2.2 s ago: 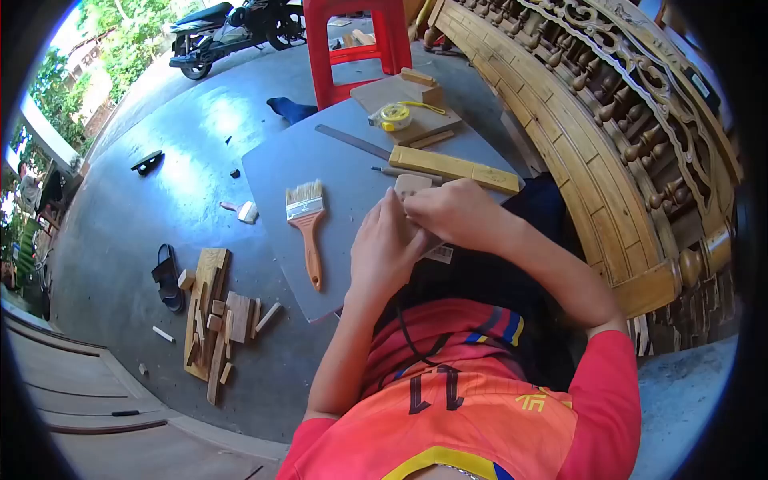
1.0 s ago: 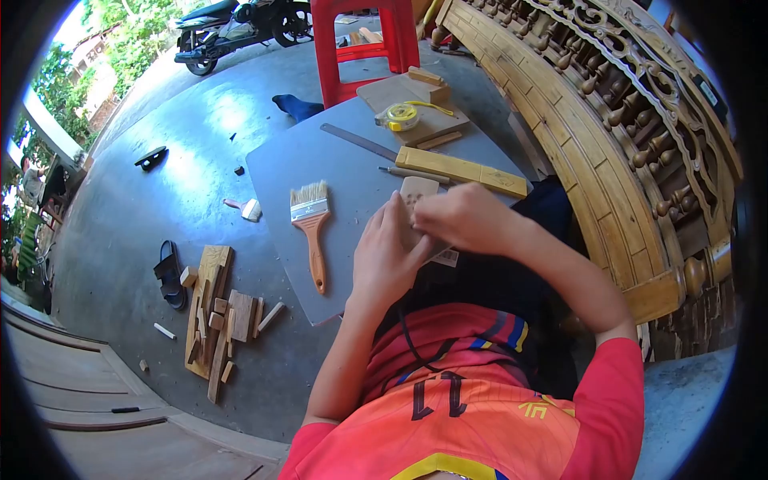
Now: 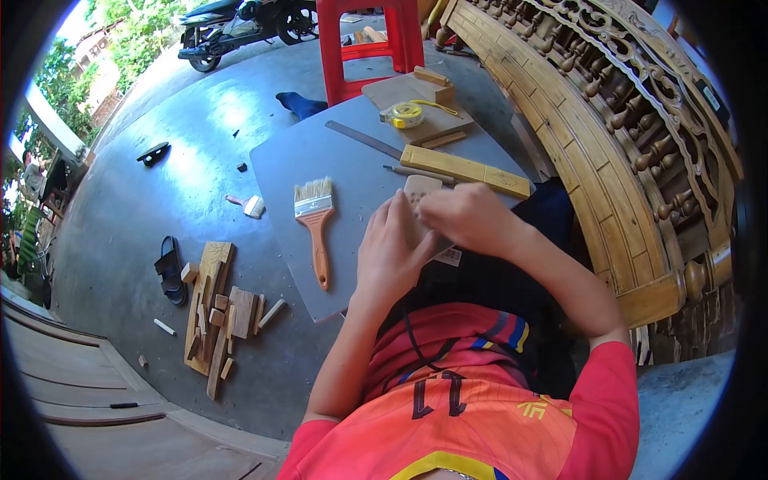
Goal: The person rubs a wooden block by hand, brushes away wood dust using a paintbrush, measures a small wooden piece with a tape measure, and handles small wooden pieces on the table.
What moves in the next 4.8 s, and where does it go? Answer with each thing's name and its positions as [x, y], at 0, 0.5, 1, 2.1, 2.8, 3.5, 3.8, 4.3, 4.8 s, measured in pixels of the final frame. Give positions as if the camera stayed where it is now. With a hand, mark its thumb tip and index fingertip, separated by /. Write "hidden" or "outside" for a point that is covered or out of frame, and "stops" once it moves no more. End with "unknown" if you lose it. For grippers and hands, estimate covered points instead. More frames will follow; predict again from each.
right hand: [426, 221]/[431, 214] [431, 194]/[438, 188] [435, 212]/[435, 203] [435, 201]/[438, 194] [433, 207]/[432, 197] [429, 218]/[433, 209] stops

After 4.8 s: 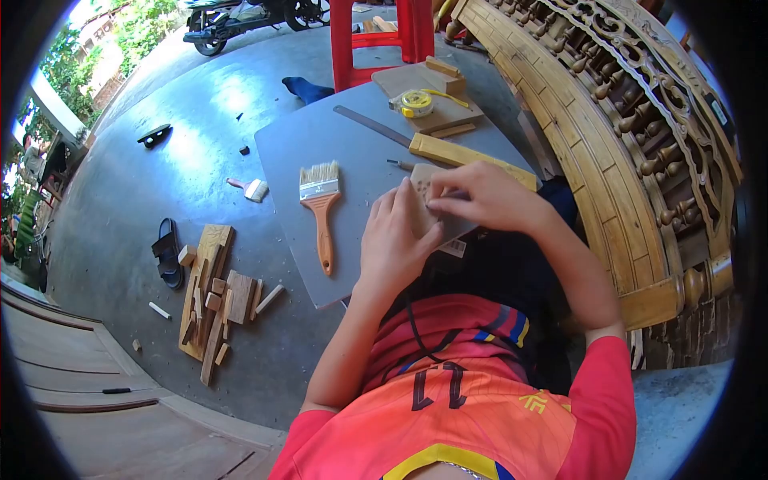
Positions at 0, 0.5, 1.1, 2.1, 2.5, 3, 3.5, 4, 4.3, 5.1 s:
carved wooden block: [422, 199] [424, 199] hidden [413, 219] [413, 219] [413, 219] [413, 219] [407, 220] [383, 221] [324, 185]
orange-handled paintbrush: [320, 208] [320, 208] [320, 212] [467, 143] [486, 181] [479, 180] [485, 181] [488, 172] [485, 171] [417, 151]
dark brown sanding strip: hidden [455, 144] [438, 159] stops
left hand: [440, 226]/[403, 179] [438, 225]/[401, 180] [435, 228]/[415, 192] [360, 280]/[370, 235] [397, 306]/[419, 278] [444, 302]/[451, 258] [473, 279]/[469, 244] [410, 260]/[379, 228] [372, 259]/[341, 229] [326, 167]/[297, 128]
right hand: [439, 207]/[442, 197] [458, 150]/[451, 135] [337, 209]/[314, 202] [491, 150]/[488, 137] [515, 189]/[514, 174] [504, 189]/[503, 174] [509, 191]/[509, 176] [515, 187]/[514, 170] [509, 187]/[509, 171] [460, 156]/[443, 148]

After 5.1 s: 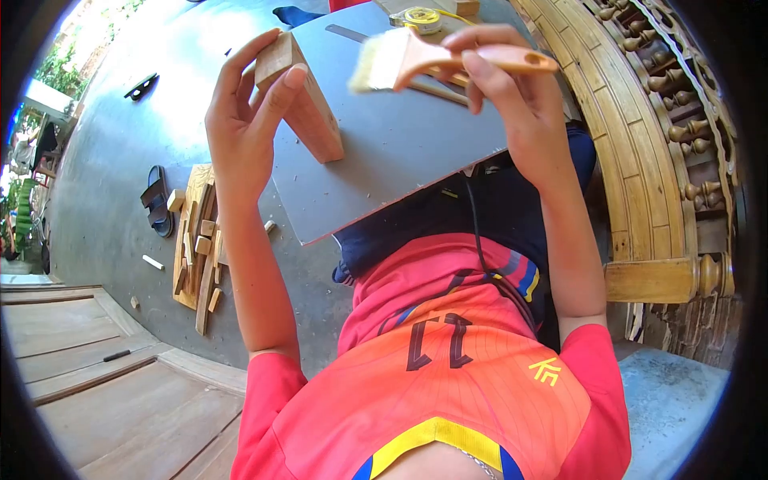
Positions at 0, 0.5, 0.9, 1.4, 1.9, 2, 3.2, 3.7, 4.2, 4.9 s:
carved wooden block: [302, 100] [287, 108] [291, 105] [296, 105] [299, 105] [299, 105] [290, 109] [189, 179] [119, 262] [134, 244]
orange-handled paintbrush: [420, 58] [374, 90] [382, 64] [391, 73] [381, 101] [387, 101] [373, 118] [404, 103] [181, 154] [276, 130]
left hand: [300, 76]/[268, 37] [259, 85]/[243, 52] [265, 82]/[252, 47] [281, 84]/[268, 45] [292, 84]/[268, 44] [291, 84]/[265, 46] [277, 89]/[260, 52] [135, 206]/[128, 186] [98, 328]/[83, 299] [100, 316]/[80, 286]
right hand: [477, 61]/[454, 52] [424, 78]/[403, 76] [455, 52]/[423, 48] [454, 58]/[426, 54] [430, 82]/[406, 82] [434, 84]/[407, 87] [407, 101]/[387, 101] [382, 79]/[406, 76] [182, 152]/[203, 147] [272, 126]/[293, 123]

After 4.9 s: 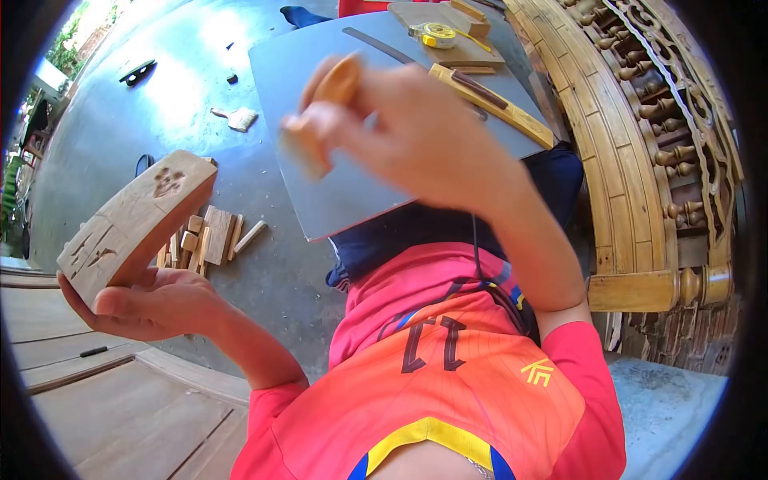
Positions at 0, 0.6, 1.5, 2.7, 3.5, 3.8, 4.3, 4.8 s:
carved wooden block: [138, 226] [147, 217] [166, 209] [182, 201] [187, 196] [202, 167] [345, 81] [347, 81]
orange-handled paintbrush: [318, 120] [289, 118] [370, 102] [307, 77] [316, 178] [354, 107] [376, 110] [376, 110]
left hand: [92, 306]/[68, 271] [99, 309]/[72, 270] [114, 291]/[80, 254] [126, 288]/[90, 239] [131, 285]/[91, 235] [144, 242]/[99, 201] [405, 84]/[416, 33] [276, 136]/[234, 127]
right hand: [319, 114]/[333, 116] [299, 123]/[304, 116] [350, 109]/[367, 108] [310, 52]/[320, 59] [327, 151]/[325, 160] [375, 87]/[369, 90] [528, 64]/[539, 65] [524, 97]/[526, 92]

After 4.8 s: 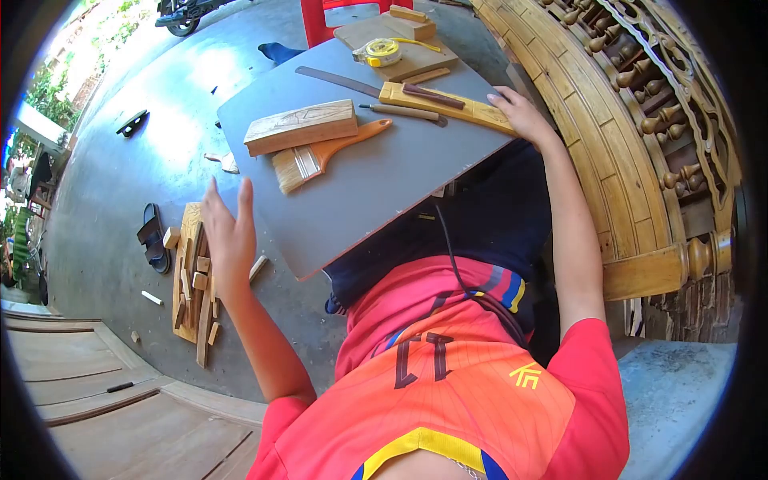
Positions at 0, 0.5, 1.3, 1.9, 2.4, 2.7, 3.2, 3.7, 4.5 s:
black box with label and cable: hidden hidden hidden hidden [413, 227] [413, 227] [413, 227] [413, 227] [388, 275]
left hand: [249, 184]/[216, 179] [265, 173]/[241, 168] [236, 173]/[213, 161] [414, 247]/[401, 241] [367, 274]/[360, 268] [379, 280]/[371, 275] [390, 276]/[371, 279] [406, 274]/[387, 271] [358, 314]/[345, 310]
right hand: [489, 95]/[494, 89] [505, 117]/[510, 111] [518, 125]/[516, 123] [495, 132]/[500, 108] [474, 153]/[475, 122] [469, 158]/[468, 133] [477, 210]/[478, 189] [442, 172]/[442, 146] [484, 250]/[490, 209]

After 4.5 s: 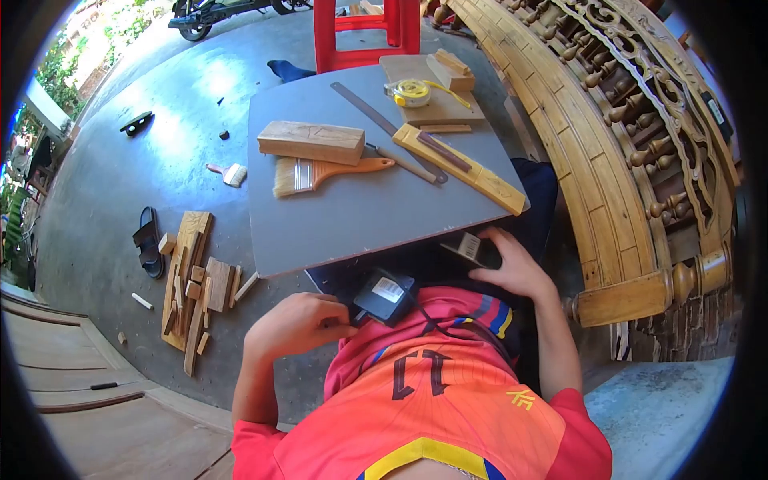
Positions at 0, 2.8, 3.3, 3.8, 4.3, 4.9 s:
small wooden stick: [452, 61] [452, 61] [451, 63] [450, 65] [373, 97] [322, 191]
left hand: [353, 332]/[341, 327] [136, 270]/[128, 213] [451, 130]/[442, 111] [444, 125]/[434, 105] [391, 99]/[380, 91] [339, 194]/[330, 173]
right hand: [475, 277]/[482, 238] [441, 204]/[435, 180] [454, 71]/[460, 52] [457, 67]/[467, 62] [402, 122]/[401, 106] [392, 151]/[396, 133]

